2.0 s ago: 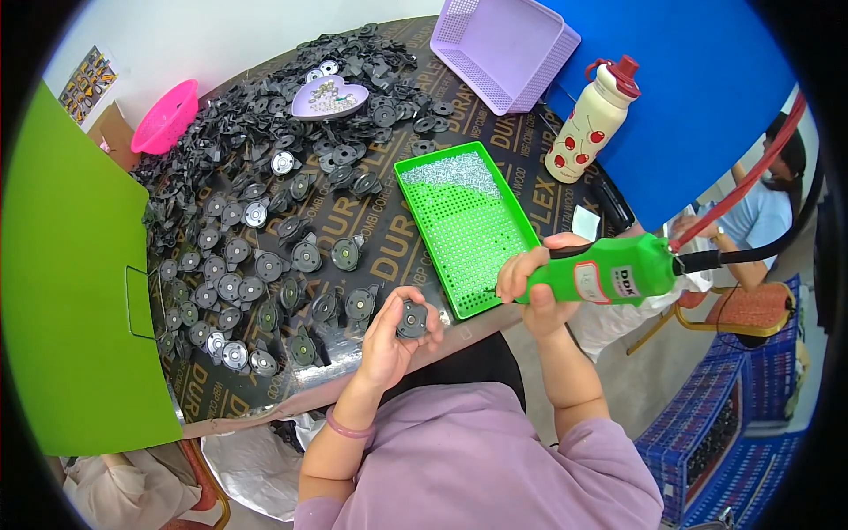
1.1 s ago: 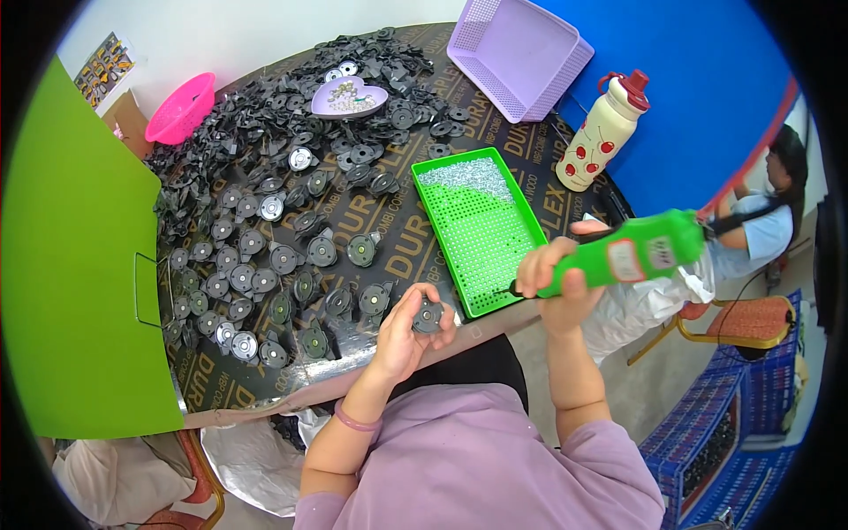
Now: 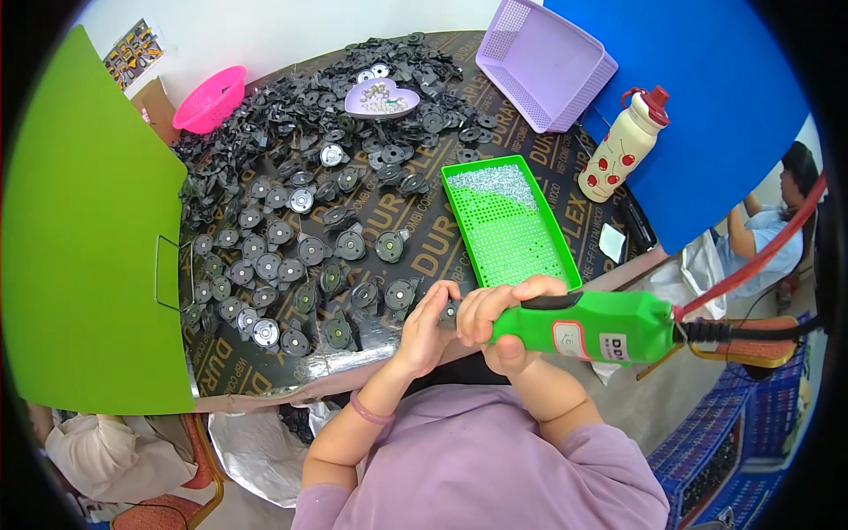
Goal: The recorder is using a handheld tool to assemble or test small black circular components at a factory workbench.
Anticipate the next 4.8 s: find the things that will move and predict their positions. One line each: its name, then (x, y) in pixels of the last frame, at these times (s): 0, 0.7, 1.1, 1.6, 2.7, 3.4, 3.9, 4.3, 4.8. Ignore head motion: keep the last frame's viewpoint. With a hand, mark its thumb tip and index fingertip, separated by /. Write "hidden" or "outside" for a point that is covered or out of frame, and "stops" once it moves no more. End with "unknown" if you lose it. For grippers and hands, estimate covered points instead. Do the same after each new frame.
green electric screwdriver: (576, 326) (651, 342) (656, 347) (648, 274) (651, 306) (602, 301) (591, 280) (579, 281) (599, 276)
black circular component: (193, 315) (193, 315) (192, 308) (307, 335) (465, 311) stops
left hand: (439, 287)/(456, 294) (240, 425)/(222, 414) (193, 300)/(178, 304) (298, 322)/(283, 316) (465, 301)/(461, 289) (465, 305)/(460, 291) (461, 305)/(453, 280) stops
right hand: (506, 354)/(518, 287) (642, 369)/(647, 285) (633, 377)/(639, 297) (613, 286)/(623, 238) (624, 331)/(625, 255) (541, 323)/(549, 263) (529, 296)/(547, 245) (517, 296)/(536, 246) (536, 296)/(551, 244)

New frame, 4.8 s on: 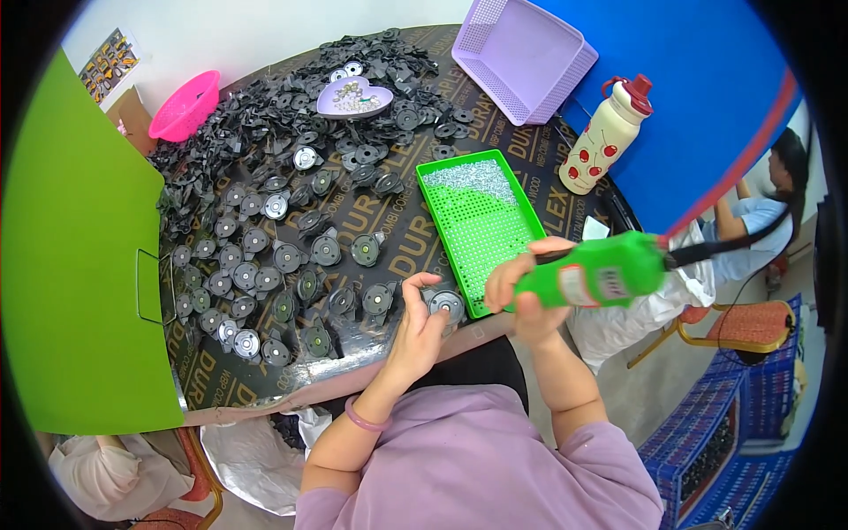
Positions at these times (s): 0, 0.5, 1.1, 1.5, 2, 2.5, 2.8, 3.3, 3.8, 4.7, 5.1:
green electric screwdriver: (583, 276) (577, 280) (594, 284) (566, 268) (552, 274) (622, 298) (590, 292) (586, 303) (569, 326) (647, 344) (652, 329)
left hand: (442, 311)/(433, 280) (444, 309)/(435, 273) (445, 308)/(426, 263) (435, 292)/(448, 278) (433, 291)/(438, 285) (433, 296)/(436, 290) (435, 295)/(439, 290) (437, 296)/(439, 289) (449, 300)/(446, 288) (199, 337)/(175, 329) (206, 352)/(192, 338)
right hand: (516, 299)/(532, 243) (514, 309)/(519, 238) (528, 317)/(528, 245) (510, 287)/(522, 235) (490, 292)/(507, 245) (591, 330)/(578, 252) (543, 328)/(535, 254) (523, 343)/(520, 268) (511, 360)/(522, 286) (622, 372)/(629, 287) (624, 353)/(630, 275)

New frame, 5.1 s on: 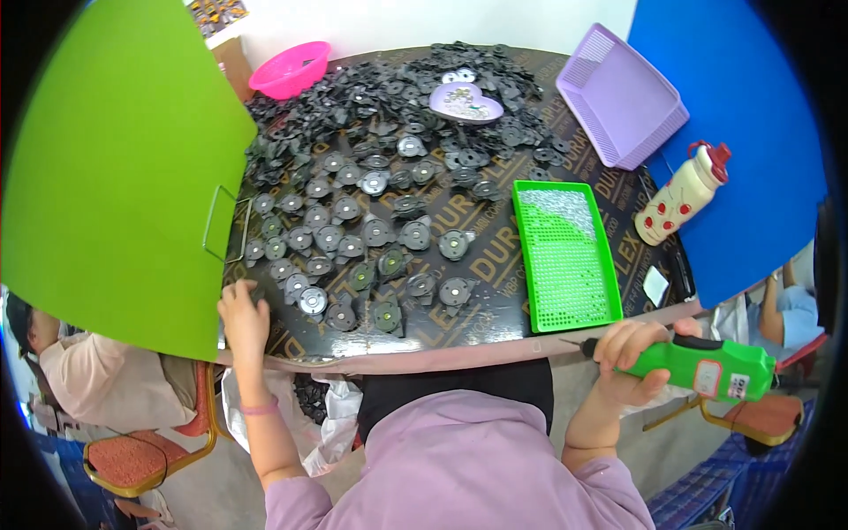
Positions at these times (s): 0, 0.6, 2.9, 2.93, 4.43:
green electric screwdriver: (692, 366) (654, 300) (643, 303) (638, 301) (639, 337)
black circular component: (249, 293) (246, 316) (506, 327) stops
left hand: (258, 302)/(248, 285) (244, 313)/(241, 302) (496, 325)/(497, 308) (496, 325)/(497, 308) (506, 329)/(507, 317)
right hand: (665, 381)/(682, 316) (613, 306)/(624, 267) (593, 308)/(610, 265) (590, 307)/(608, 265) (577, 352)/(595, 290)

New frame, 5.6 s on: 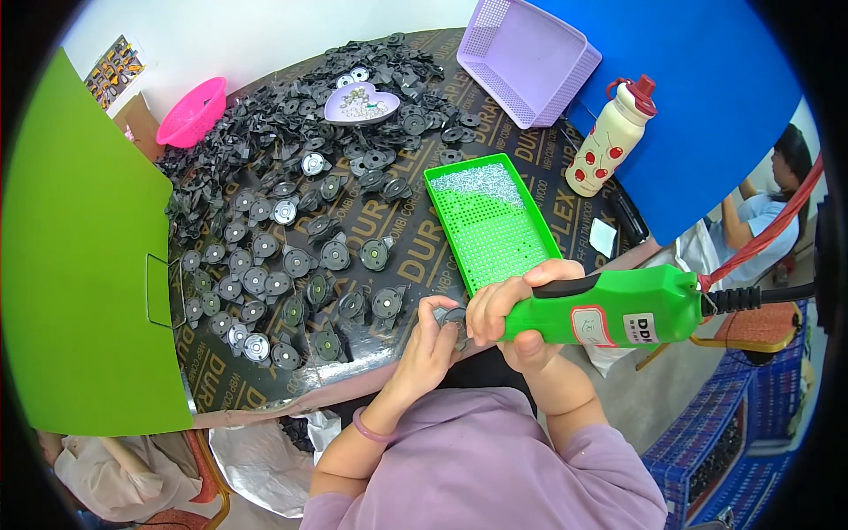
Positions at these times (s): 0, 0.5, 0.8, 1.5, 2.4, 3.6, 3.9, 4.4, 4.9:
green electric screwdriver: (594, 309) (569, 325) (615, 305) (582, 274) (572, 269) (593, 321) (591, 350) (652, 336) (651, 349)
left hand: (454, 331)/(454, 323) (460, 325)/(446, 302) (452, 318)/(445, 300) (430, 301)/(445, 303) (433, 302)/(444, 304) (437, 303)/(445, 299) (454, 312)/(453, 303) (291, 457)/(279, 452) (289, 357)/(268, 333)
right hand: (533, 346)/(531, 273) (481, 352)/(494, 288) (554, 344)/(556, 264) (531, 288)/(544, 239) (511, 285)/(529, 242) (527, 358)/(527, 287) (524, 390)/(533, 317) (634, 378)/(633, 296) (625, 380)/(627, 296)

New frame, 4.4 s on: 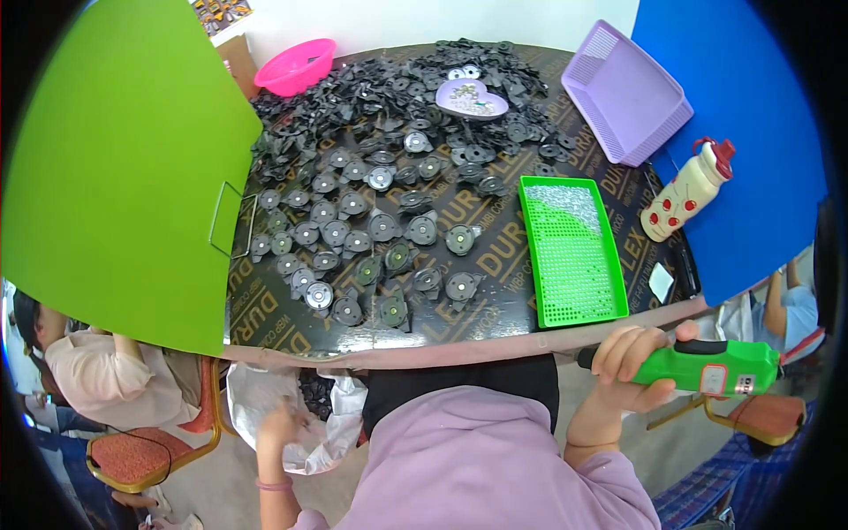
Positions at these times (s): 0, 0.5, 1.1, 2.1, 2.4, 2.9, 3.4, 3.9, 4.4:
green electric screwdriver: (692, 366) (689, 376) (685, 309) (652, 297) (682, 336) (654, 340) (672, 340) stops
black circular component: (347, 311) (342, 310) (426, 328) (515, 322) stops
left hand: (308, 413)/(296, 406) (350, 314)/(337, 284) (427, 322)/(416, 319) (512, 318)/(509, 298) (510, 319)/(512, 299) (511, 322)/(513, 300) (522, 317)/(522, 312) (526, 324)/(524, 313) (526, 326)/(520, 314)
right hand: (670, 400)/(683, 328) (662, 399)/(680, 325) (653, 320)/(662, 271) (607, 295)/(626, 262) (653, 350)/(662, 291) (604, 353)/(621, 292) (625, 352)/(642, 289) (625, 352)/(640, 289) (630, 357)/(646, 292)

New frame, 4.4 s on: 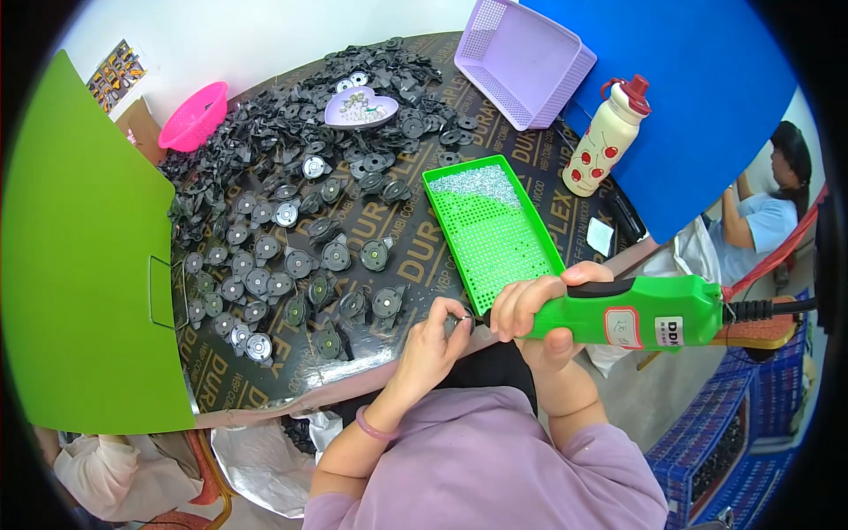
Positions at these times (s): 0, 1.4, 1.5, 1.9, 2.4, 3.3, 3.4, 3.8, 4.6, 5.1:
green electric screwdriver: (620, 313) (601, 304) (601, 303) (610, 303) (596, 306) (586, 314) (578, 324) (646, 308) (559, 264) (606, 259)
left hand: (465, 323)/(455, 312) (465, 326)/(459, 314) (465, 325)/(459, 314) (457, 319)/(455, 309) (457, 326)/(455, 302) (454, 326)/(447, 292) (447, 323)/(441, 293) (451, 318)/(440, 293) (449, 316)/(458, 306) (453, 315)/(461, 305)
right hand: (566, 342)/(571, 266) (542, 340)/(545, 269) (542, 337)/(547, 266) (561, 332)/(564, 262) (535, 339)/(543, 265) (519, 342)/(529, 279) (505, 346)/(520, 289) (596, 324)/(598, 251) (499, 280)/(518, 236) (546, 275)/(551, 226)

